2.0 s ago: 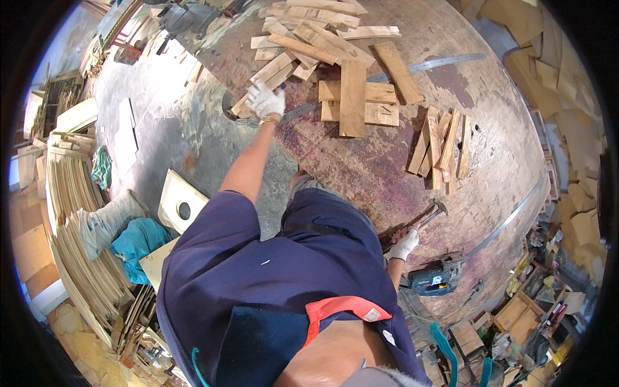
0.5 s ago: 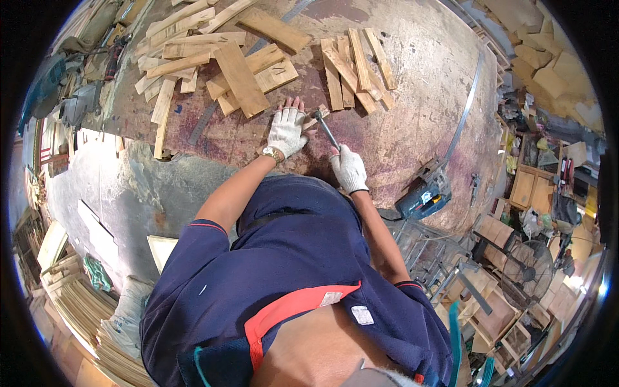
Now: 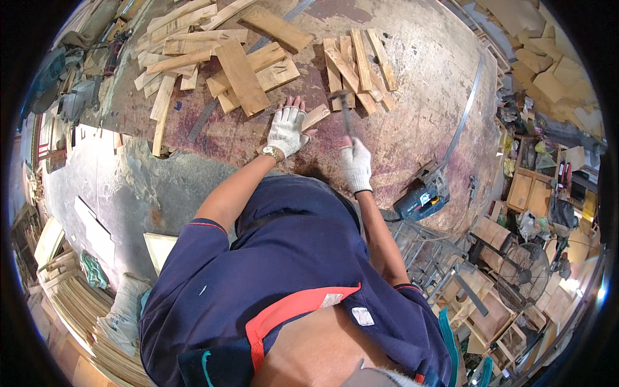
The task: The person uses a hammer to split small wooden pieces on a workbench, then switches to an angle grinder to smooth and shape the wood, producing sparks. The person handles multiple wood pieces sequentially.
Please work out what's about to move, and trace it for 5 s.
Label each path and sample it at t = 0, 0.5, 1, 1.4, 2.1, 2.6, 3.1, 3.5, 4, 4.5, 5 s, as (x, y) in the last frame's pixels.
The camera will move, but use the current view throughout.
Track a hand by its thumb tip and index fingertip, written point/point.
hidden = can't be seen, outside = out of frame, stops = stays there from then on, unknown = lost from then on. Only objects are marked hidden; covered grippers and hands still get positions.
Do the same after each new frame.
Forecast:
claw hammer: (346, 116) (361, 111) (336, 132) (334, 130) (334, 111) (352, 105) (332, 120) (366, 124) (328, 128) (345, 136) (355, 134)
pale narrow wooden slat: (302, 125) (299, 125) (299, 125) (298, 125) (285, 127) (286, 127) (286, 127) (290, 130) (287, 133) (302, 121) (305, 129)
left hand: (310, 131)/(302, 101) (310, 133)/(302, 101) (308, 133)/(303, 102) (309, 130)/(302, 105) (302, 120)/(299, 113) (298, 122)/(297, 115) (300, 124)/(299, 115) (310, 136)/(299, 106) (309, 138)/(299, 109) (304, 133)/(294, 107) (288, 119)/(287, 110)
right hand: (345, 137)/(346, 142) (351, 136)/(352, 142) (338, 147)/(346, 147) (338, 148)/(344, 147) (337, 129)/(341, 138) (343, 130)/(344, 139) (335, 138)/(340, 143) (349, 144)/(353, 140) (332, 146)/(340, 143) (348, 152)/(350, 156) (348, 146)/(343, 153)

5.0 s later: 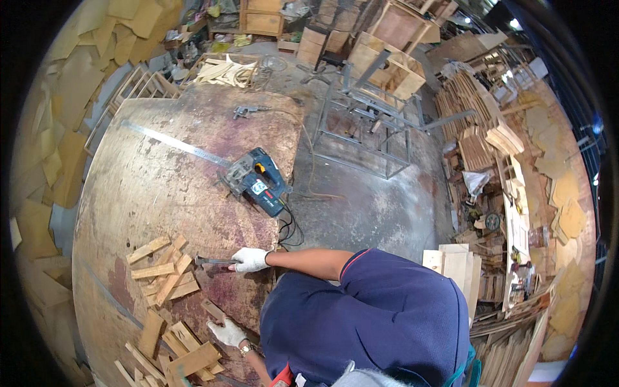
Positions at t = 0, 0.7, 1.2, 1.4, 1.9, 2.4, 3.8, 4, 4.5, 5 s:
claw hammer: (218, 261) (225, 240) (220, 231) (221, 233) (214, 250) (215, 246) stops
pale narrow wooden slat: (221, 318) (194, 294) (148, 296) stops
narrow wooden slat: outside outside outside outside outside outside (151, 287) stops
narrow tan wooden slat: outside outside outside outside outside outside outside outside outside (146, 308)
left hand: (221, 317)/(214, 318) (198, 302)/(199, 303) (157, 295)/(159, 295) (187, 324)/(185, 328) outside (248, 380)/(240, 369) (194, 382)/(193, 375) (197, 382)/(194, 375) (225, 383)/(229, 380) (161, 303)/(176, 297)
right hand: (229, 269)/(238, 266) (232, 255)/(235, 256) (236, 239)/(243, 243) (236, 233)/(248, 239) (227, 233)/(242, 237) (229, 231)/(245, 235) (235, 231)/(250, 236) (234, 232)/(249, 236) (228, 234)/(245, 238) (227, 233)/(242, 237)

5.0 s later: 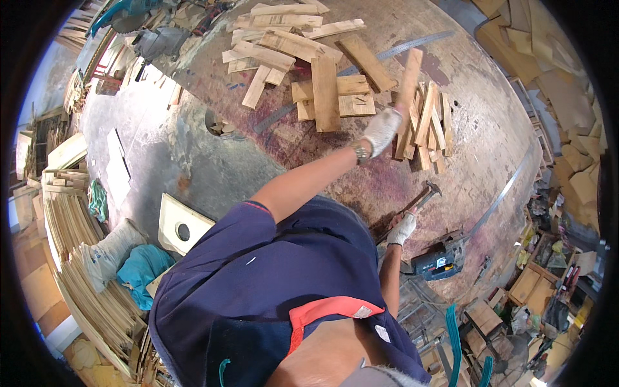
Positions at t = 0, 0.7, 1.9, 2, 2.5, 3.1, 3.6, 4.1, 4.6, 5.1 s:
claw hammer: (424, 198) (419, 197) (192, 83) stops
narrow tan wooden slat: (408, 89) (419, 107) (419, 107) (419, 107) hidden hidden hidden hidden hidden hidden
left hand: (405, 111)/(396, 125) (353, 171)/(356, 150) (249, 64)/(236, 52) (289, 79)/(278, 63) (349, 222)/(348, 220) outside outside outside (469, 264)/(470, 248) (452, 247)/(453, 234)
right hand: (417, 206)/(404, 216) (403, 202)/(401, 208) (318, 163)/(321, 167) (316, 168)/(318, 173) (308, 260)/(305, 261) (273, 284)/(269, 279) (302, 295)/(297, 292) (364, 322)/(357, 322) (435, 298)/(430, 299) (442, 288)/(437, 290)

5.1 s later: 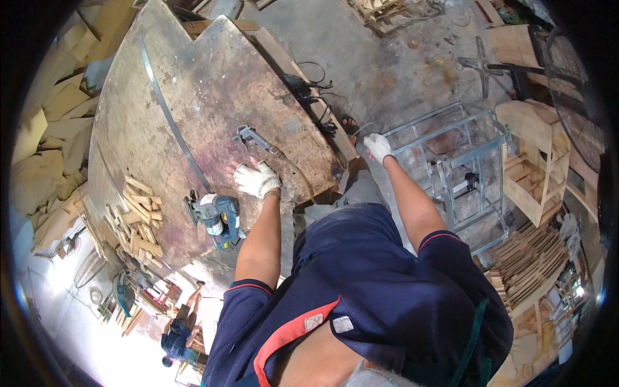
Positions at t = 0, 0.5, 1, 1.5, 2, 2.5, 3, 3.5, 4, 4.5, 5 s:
angle grinder with green disc: hidden hidden hidden (319, 48) (370, 116) (301, 236) (248, 296) (201, 260) (180, 209) (184, 219) (168, 239)
left hand: (252, 158)/(230, 162) (259, 162)/(236, 164) (269, 152)/(242, 155) (266, 154)/(240, 157) (266, 147)/(238, 150) (297, 257)/(288, 243) (276, 290)/(275, 281) (245, 287)/(243, 282) (203, 273)/(202, 269) (180, 245)/(176, 240) (200, 245)/(192, 236)
right hand: (362, 138)/(365, 144) (325, 98)/(336, 80) (308, 61)/(303, 57) (343, 69)/(352, 54) (371, 124)/(380, 120) (305, 209)/(298, 194) (244, 268)/(247, 263) (201, 239)/(205, 236) (189, 195)/(197, 186) (198, 211)/(195, 198) (157, 234)/(141, 226)

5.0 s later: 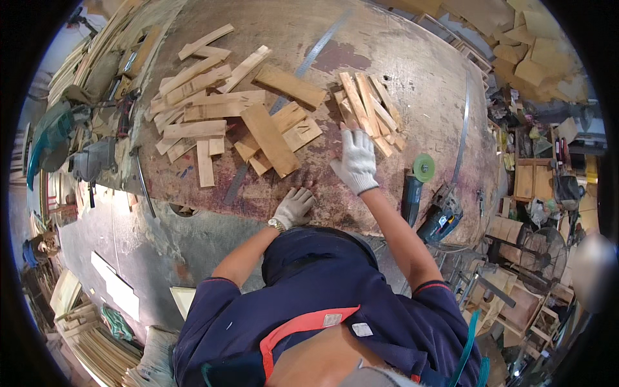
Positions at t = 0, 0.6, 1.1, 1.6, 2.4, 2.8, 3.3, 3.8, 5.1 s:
bunch of narrow wooden slats: (369, 111) (389, 102) (424, 106) stops
wide brown wooden plank: (270, 140) (270, 140) (270, 140) (302, 124) (379, 115) stops
wide wooden plank with nail marks: (284, 120) (284, 120) (284, 120) (284, 120) (288, 124) (333, 132) (378, 101) (381, 114) (381, 114)
wide brown wooden plank: (290, 86) (290, 86) (290, 86) (290, 86) (290, 86) (290, 86) (290, 86) (286, 85) (378, 110)
wide pale plank with nails: (297, 138) (297, 138) (297, 138) (297, 138) (297, 138) (297, 138) (286, 144) (284, 145) (332, 160)
left hand: (306, 217)/(311, 198) (307, 219)/(312, 201) (311, 214)/(314, 196) (289, 194)/(278, 180) (274, 149)/(267, 141) (321, 174)/(322, 164) (283, 164)/(262, 149) (283, 169)/(264, 154) (315, 191)/(303, 192)
right hand: (334, 153)/(346, 122) (372, 110)/(375, 89) (317, 153)/(324, 147) (317, 144)/(313, 147) (349, 166)/(352, 161) (329, 159)/(343, 145) (368, 113)/(386, 102) (304, 110)/(305, 91) (398, 194)/(412, 190)

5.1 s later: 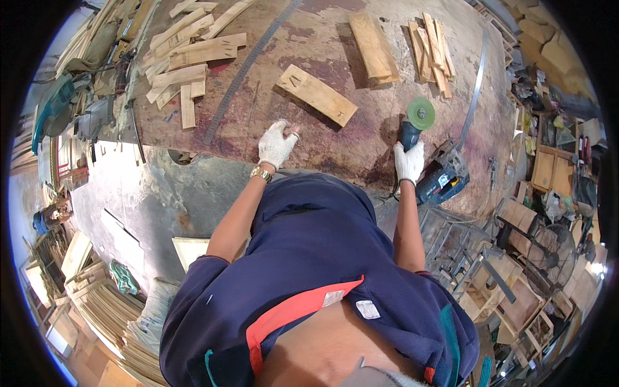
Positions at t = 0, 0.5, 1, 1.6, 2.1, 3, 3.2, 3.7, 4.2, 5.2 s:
angle grinder with green disc: (411, 134) (397, 130) (390, 132) (377, 123) (367, 99) (326, 89) (324, 91) stops
left hand: (299, 129)/(288, 130) (376, 177)/(362, 146) (382, 183)/(377, 181) (378, 176)/(377, 174) (339, 120)/(345, 135) (349, 123)/(349, 131) (348, 127)/(346, 134) (342, 123)/(346, 129) stops
right hand: (398, 144)/(415, 143) (387, 126)/(390, 129) (418, 132)/(386, 115) (407, 114)/(369, 110) (362, 109)/(363, 103) (323, 103)/(331, 95) stops

